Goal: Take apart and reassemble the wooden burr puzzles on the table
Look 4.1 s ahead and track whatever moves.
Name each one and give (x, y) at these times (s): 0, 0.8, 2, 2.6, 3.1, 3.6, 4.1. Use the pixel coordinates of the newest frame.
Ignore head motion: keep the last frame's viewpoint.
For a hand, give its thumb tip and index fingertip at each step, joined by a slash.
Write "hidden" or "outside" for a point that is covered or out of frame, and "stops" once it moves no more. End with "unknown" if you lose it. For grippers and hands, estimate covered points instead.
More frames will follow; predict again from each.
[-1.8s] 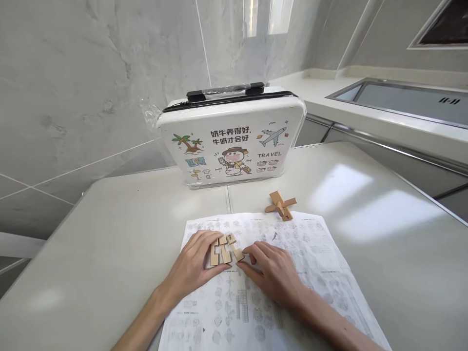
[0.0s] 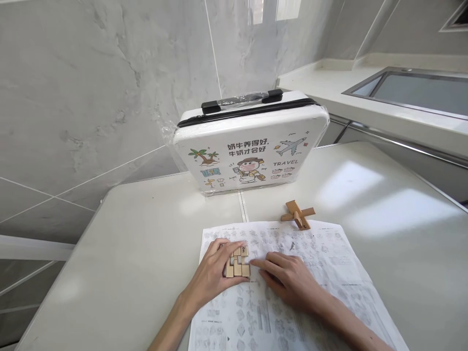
light notched wooden block: (230, 265) (206, 245) stops
light notched wooden block: (238, 262) (212, 242) stops
light notched wooden block: (245, 261) (218, 238) stops
brown wooden slat with side notch: (298, 214) (298, 214) (298, 214) (282, 237) (270, 254) (268, 251) (267, 251)
brown wooden slat with side notch: (298, 214) (298, 214) (298, 214) (279, 244) (269, 257) (268, 256) (267, 254)
brown wooden slat with closed slot: (298, 214) (298, 214) (298, 214) (280, 241) (267, 259) (267, 254) (266, 252)
left hand: (246, 281)/(244, 245) (221, 249)/(214, 226) (272, 260)/(267, 266) (259, 255)/(272, 234) (264, 277)/(276, 240) (275, 287)/(268, 237) (280, 284)/(265, 243)
right hand: (264, 269)/(251, 264) (265, 265)/(258, 269) (299, 221)/(290, 227) (288, 262)/(303, 281) (280, 273)/(292, 295) (280, 262)/(288, 283) (279, 256)/(286, 279)

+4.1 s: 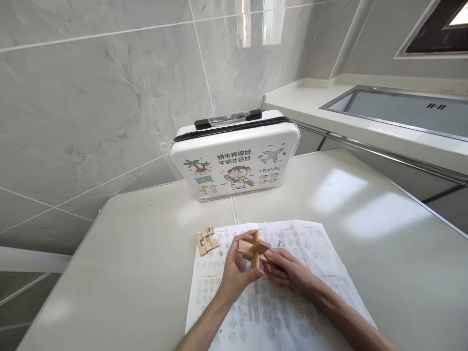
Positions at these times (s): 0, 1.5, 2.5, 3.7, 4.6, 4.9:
brown wooden slat with side notch: (257, 250) (258, 248) (253, 247) (246, 241) (217, 270) (216, 269)
brown wooden slat with side notch: (256, 252) (258, 251) (258, 249) (261, 245) (264, 253) (263, 260)
brown wooden slat with closed slot: (255, 251) (258, 251) (256, 249) (255, 239) (248, 243) (245, 252)
left hand: (263, 274)/(253, 241) (266, 279)/(252, 233) (267, 274)/(248, 236) (249, 247)/(254, 238) (226, 277)/(222, 274) (223, 276)/(218, 269)

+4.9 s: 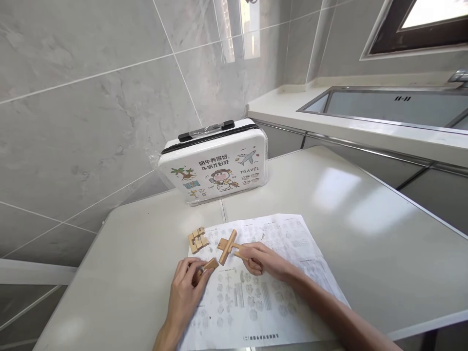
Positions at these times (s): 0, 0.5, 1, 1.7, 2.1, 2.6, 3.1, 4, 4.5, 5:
brown wooden slat with side notch: (233, 248) (233, 272) (232, 284) (212, 299) (208, 285) (197, 290) stops
brown wooden slat with closed slot: (228, 247) (226, 273) (212, 290) (196, 312) (200, 335) (196, 308) (202, 304) stops
left hand: (210, 270)/(207, 265) (236, 307)/(217, 242) (221, 313)/(218, 260) (199, 331)/(200, 284) outside/(224, 310) (178, 338)/(197, 304) (169, 321)/(167, 288) (182, 305)/(174, 275) stops
right hand: (238, 251)/(252, 262) (242, 273)/(257, 278) (240, 285)/(257, 284) (219, 309)/(238, 304) (211, 292)/(224, 295) (265, 286)/(274, 287) unknown

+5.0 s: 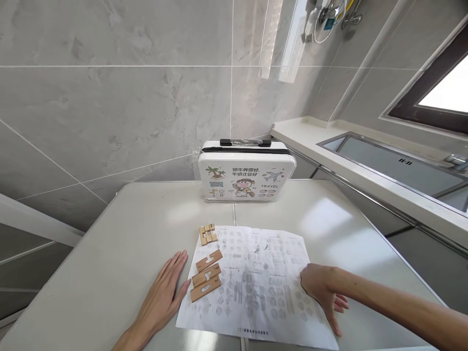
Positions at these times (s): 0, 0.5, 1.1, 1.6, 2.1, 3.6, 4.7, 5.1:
light notched wooden block: (203, 236) (203, 236) (203, 236) (203, 236) hidden (211, 231) (254, 290) (256, 308)
light notched wooden block: (208, 234) (208, 234) (208, 234) (208, 234) (207, 236) (260, 279) (268, 285) (268, 285)
light notched wooden block: (214, 233) (214, 233) (214, 233) (214, 233) hidden (266, 280) (282, 291) (275, 319)
right hand: (347, 337)/(335, 316) (353, 335)/(340, 315) (243, 245)/(239, 235) (223, 246)/(208, 232) (211, 245)/(201, 237) (258, 288)/(255, 266) (294, 299)/(289, 294) (287, 319)/(283, 309)

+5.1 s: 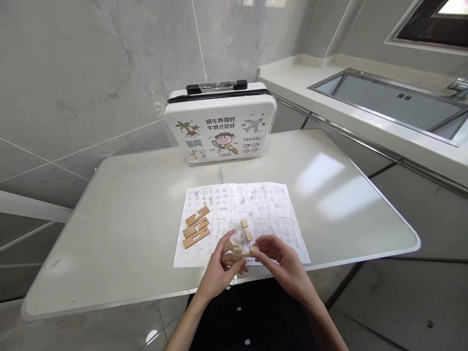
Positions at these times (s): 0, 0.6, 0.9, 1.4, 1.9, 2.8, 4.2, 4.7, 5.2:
light notched wooden block: (235, 249) (236, 258) (236, 257) (235, 260) (237, 260) (237, 261) (238, 261) stops
light notched wooden block: (246, 230) (246, 230) (246, 230) (246, 230) (246, 230) (246, 233) (245, 258) (246, 262) (242, 259)
light notched wooden block: (248, 253) (241, 259) (239, 258) (236, 264) (235, 252) (239, 252) stops
left hand: (245, 258)/(234, 230) (251, 269)/(247, 241) (250, 273)/(248, 244) (241, 261)/(245, 247) (237, 255)/(239, 244) (231, 247)/(238, 245) (253, 273)/(245, 246) (255, 277)/(249, 249) (250, 275)/(243, 245)
right hand: (256, 250)/(255, 245) (247, 253)/(248, 248) (246, 250)/(246, 249) (241, 251)/(244, 248) (257, 251)/(256, 251) (250, 239)/(252, 238) (254, 261)/(248, 255) (252, 266)/(243, 261) (249, 259)/(245, 257)

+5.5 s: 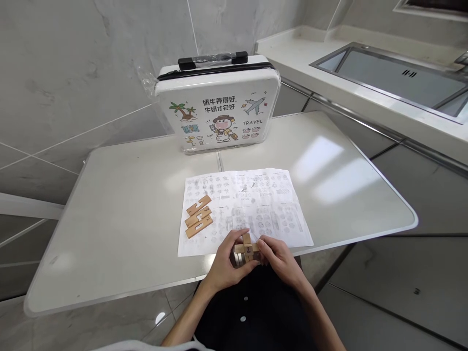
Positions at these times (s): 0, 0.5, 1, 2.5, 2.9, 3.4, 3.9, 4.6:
light notched wooden block: (247, 247) (282, 198) (287, 181) (290, 184) stops
light notched wooden block: (247, 250) (281, 199) (287, 182) stops
light notched wooden block: (246, 249) (281, 197) (287, 181) (290, 184) stops
left hand: (256, 263)/(249, 232) (250, 248)/(248, 231) (249, 247)/(251, 238) (254, 244)/(254, 240) (254, 247)/(255, 242) stops
right hand: (258, 240)/(265, 259) (290, 197)/(290, 212) (296, 179)/(293, 193) (282, 215)/(283, 225) stops

